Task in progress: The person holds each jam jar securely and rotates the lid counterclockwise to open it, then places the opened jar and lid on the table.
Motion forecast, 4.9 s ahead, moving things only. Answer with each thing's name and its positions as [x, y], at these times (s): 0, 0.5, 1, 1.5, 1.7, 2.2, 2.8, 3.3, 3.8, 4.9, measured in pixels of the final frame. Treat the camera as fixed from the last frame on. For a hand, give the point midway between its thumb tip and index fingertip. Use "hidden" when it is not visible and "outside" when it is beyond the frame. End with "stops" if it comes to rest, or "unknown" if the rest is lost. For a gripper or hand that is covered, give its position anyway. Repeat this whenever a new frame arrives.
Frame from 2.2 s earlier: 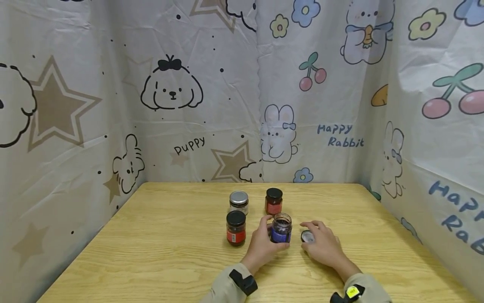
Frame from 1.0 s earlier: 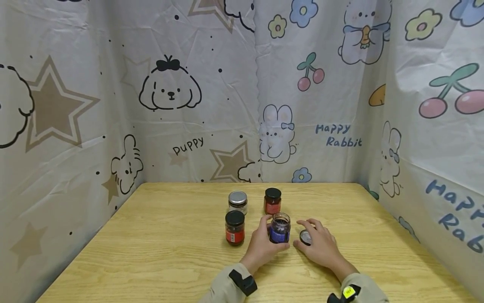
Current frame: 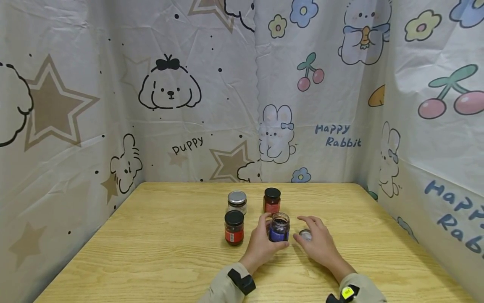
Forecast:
left hand: [279, 223] [278, 221] [277, 218] [274, 213] [273, 212] [266, 202] [255, 191] [232, 189] [223, 193] [234, 213]
right hand: [294, 223] [296, 220] [297, 218] [299, 216] stops

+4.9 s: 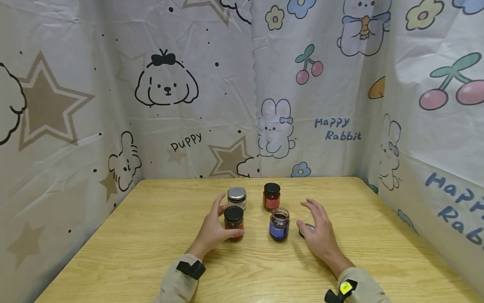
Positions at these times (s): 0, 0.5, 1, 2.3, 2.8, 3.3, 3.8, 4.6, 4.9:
red-label jam jar with black lid: [234, 223] [234, 223] [234, 223] [237, 216] [245, 218] [253, 222] [256, 225] stops
left hand: [233, 209] [238, 220] [239, 222] [243, 214] [251, 218] [258, 222] stops
right hand: [297, 209] [296, 209] [296, 210] [291, 207] [285, 209] [280, 213] [274, 216] stops

